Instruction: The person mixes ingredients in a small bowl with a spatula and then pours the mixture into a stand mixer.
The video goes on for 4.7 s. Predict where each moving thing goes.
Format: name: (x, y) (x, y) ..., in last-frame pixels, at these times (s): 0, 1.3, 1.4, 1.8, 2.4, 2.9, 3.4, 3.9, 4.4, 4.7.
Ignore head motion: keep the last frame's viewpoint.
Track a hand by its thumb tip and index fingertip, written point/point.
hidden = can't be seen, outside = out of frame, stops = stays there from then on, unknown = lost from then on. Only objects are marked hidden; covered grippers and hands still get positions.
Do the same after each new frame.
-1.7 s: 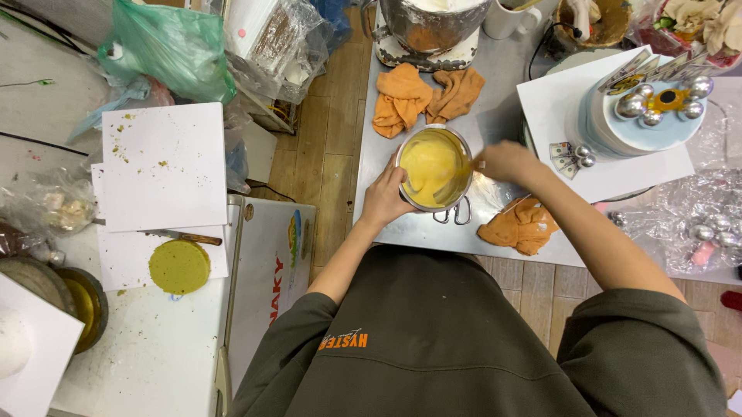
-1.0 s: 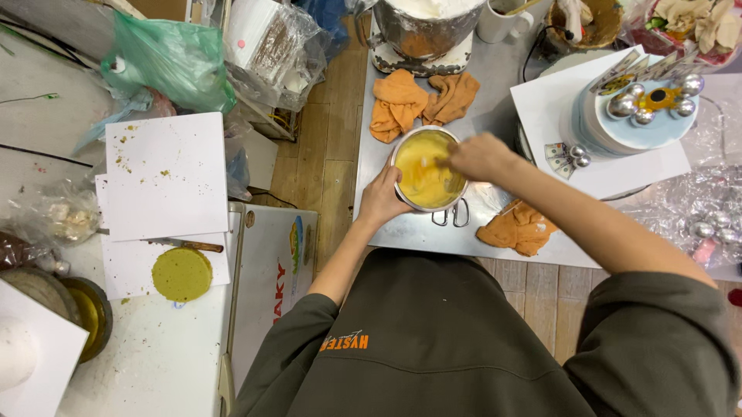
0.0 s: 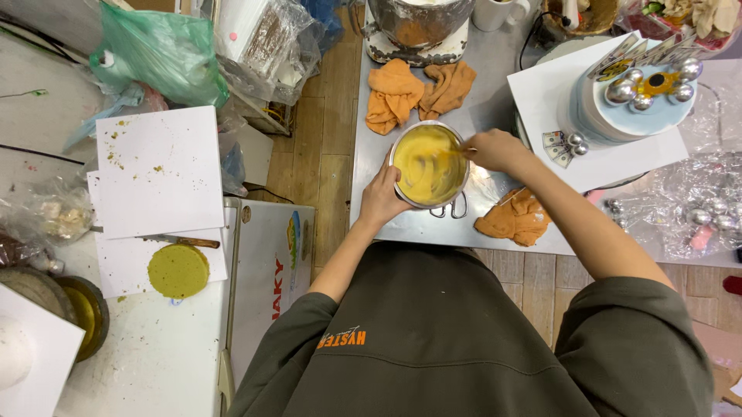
yellow-handled spatula: (452, 152) (448, 161) (448, 164) (442, 162) (450, 151) (448, 160) (440, 183) (441, 178) (445, 150) (443, 162)
right hand: (465, 157)/(461, 151) (476, 169)/(462, 168) (482, 168)/(458, 166) (465, 168)/(455, 160) (461, 159)/(459, 154) (461, 163)/(458, 162) (453, 186)/(448, 179) (450, 180)/(453, 178) (474, 161)/(463, 157) (469, 171)/(461, 168)

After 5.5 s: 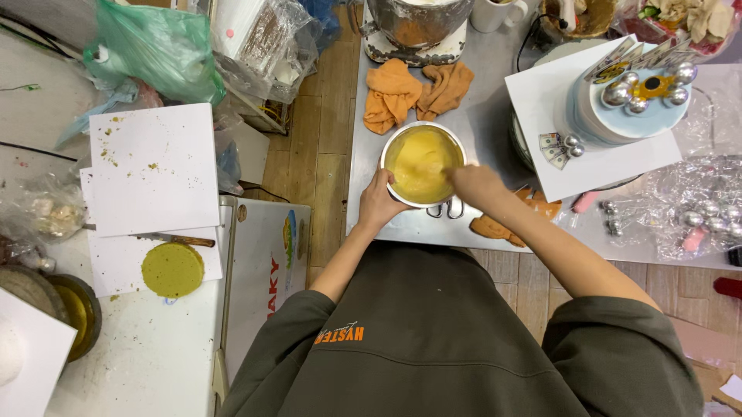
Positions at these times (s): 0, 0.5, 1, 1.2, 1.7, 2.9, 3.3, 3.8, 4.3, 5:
yellow-handled spatula: (438, 174) (444, 154) (442, 153) (441, 189) (442, 153) (437, 148) (434, 158) (442, 150) (439, 168) (434, 191)
right hand: (453, 178)/(448, 172) (472, 171)/(472, 174) (471, 167)/(466, 166) (457, 190)/(457, 188) (469, 161)/(454, 154) (461, 162)/(457, 152) (456, 169)/(451, 160) (463, 162)/(456, 153) (466, 169)/(451, 164) (443, 195)/(444, 193)

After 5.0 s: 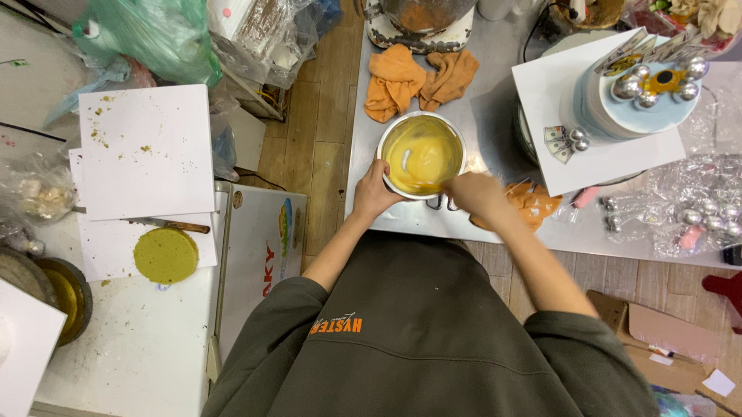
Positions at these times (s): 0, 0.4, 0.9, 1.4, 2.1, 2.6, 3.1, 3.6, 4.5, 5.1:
small steel mixing bowl: (421, 155) (422, 155) (425, 164) (439, 142) (427, 138) (427, 142) (429, 143) (434, 152) (441, 160) (446, 162)
yellow-handled spatula: (434, 186) (457, 148) (456, 149) (453, 131) (459, 167) (443, 185) (451, 173) (474, 179) (494, 132) (467, 138)
left hand: (416, 195)/(386, 172) (417, 196)/(388, 174) (411, 199)/(387, 179) (408, 187)/(384, 172) (400, 196)/(368, 176) (398, 195)/(371, 178) (399, 195)/(370, 179) (407, 202)/(377, 183) (411, 202)/(384, 186) (414, 205)/(393, 183)
right hand: (442, 191)/(444, 189) (479, 144)/(478, 148) (487, 165)/(481, 156) (507, 168)/(475, 138) (505, 197)/(489, 166) (477, 205)/(466, 189) (508, 210)/(494, 184) (534, 203)/(514, 183) (550, 168)/(513, 139) (511, 163)/(483, 152)

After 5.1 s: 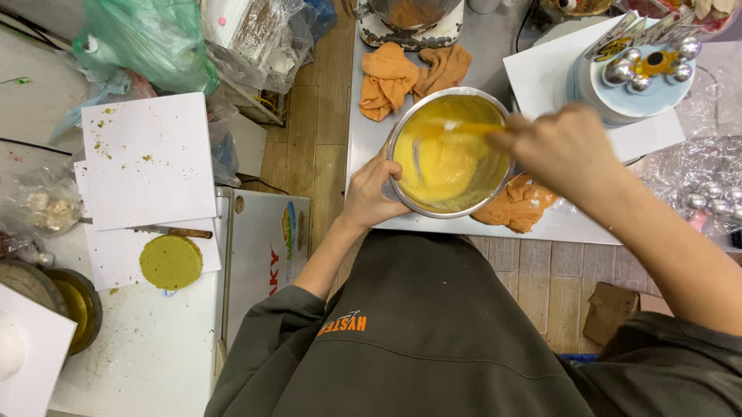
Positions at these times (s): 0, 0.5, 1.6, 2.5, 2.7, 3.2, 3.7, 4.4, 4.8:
small steel mixing bowl: (450, 153) (426, 133) (424, 133) (432, 136) (433, 135) (426, 139) (424, 131) (423, 142) (406, 134)
yellow-handled spatula: (470, 127) (471, 140) (469, 131) (446, 183) (465, 141) (446, 174) (450, 126) (452, 127) (429, 165)
left hand: (419, 197)/(397, 176) (406, 187)/(378, 167) (406, 188)/(378, 172) (418, 186)/(390, 171) (415, 186)/(390, 170) (408, 186)/(387, 179) (407, 180)/(379, 165) (405, 182)/(380, 171) (392, 181)/(370, 164)
right hand: (514, 150)/(486, 141) (539, 168)/(515, 145) (515, 195)/(496, 139) (473, 193)/(453, 203) (491, 162)/(472, 155) (475, 179)/(470, 175) (489, 153)/(480, 132) (481, 155)/(473, 149) (451, 174)/(443, 164)

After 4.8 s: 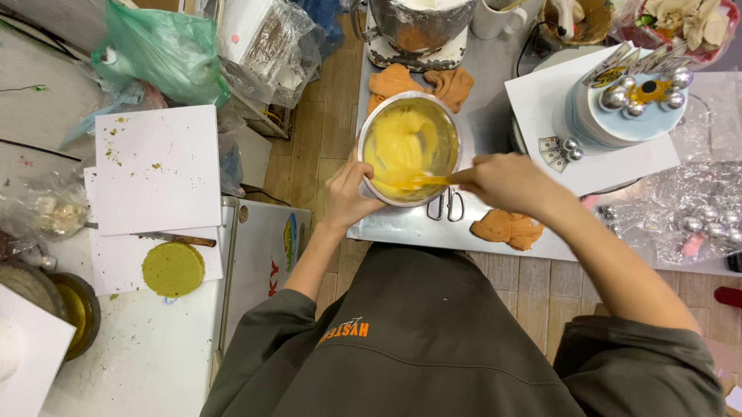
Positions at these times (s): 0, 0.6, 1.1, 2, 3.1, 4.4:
small steel mixing bowl: (409, 149) (378, 116) (391, 114) (413, 126) (432, 140) (429, 129)
yellow-handled spatula: (430, 181) (462, 154) (458, 123) (449, 180) (456, 109) (438, 151)
left hand: (394, 195)/(373, 177) (375, 161)/(343, 148) (384, 166)/(353, 152) (407, 176)/(382, 170) (418, 195)/(386, 183) (413, 188)/(382, 172)
right hand: (451, 191)/(444, 180) (527, 183)/(493, 157) (500, 134)/(491, 127) (478, 185)/(475, 178) (521, 143)/(492, 120) (476, 162)/(463, 139)

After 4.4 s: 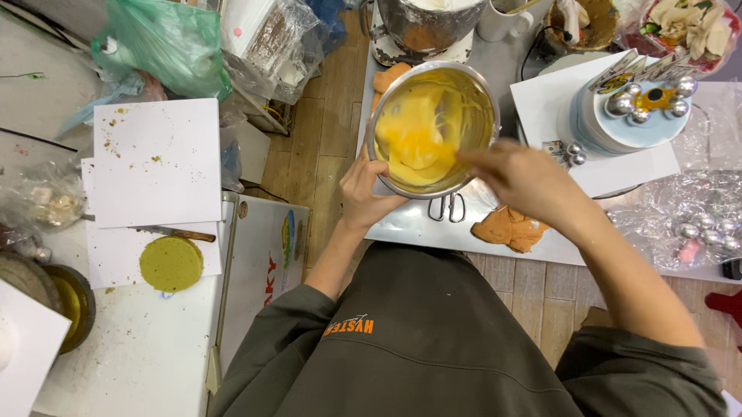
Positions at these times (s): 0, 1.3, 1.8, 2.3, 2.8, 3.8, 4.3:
small steel mixing bowl: (434, 130) (438, 152) (438, 157) (436, 158) (435, 161) (426, 159) (425, 167)
yellow-handled spatula: (443, 152) (453, 156) (459, 150) (455, 138) (451, 149) (455, 182) (458, 180)
left hand: (415, 188)/(386, 172) (411, 200)/(386, 178) (409, 203)/(387, 184) (410, 203)/(387, 185) (409, 202)/(386, 187) (408, 202)/(382, 187) (405, 207)/(381, 184)
right hand: (480, 164)/(468, 140) (490, 166)/(483, 148) (500, 165)/(489, 149) (494, 160)/(496, 153) (486, 161)/(482, 150) (468, 192)/(455, 183) (498, 190)/(474, 185)

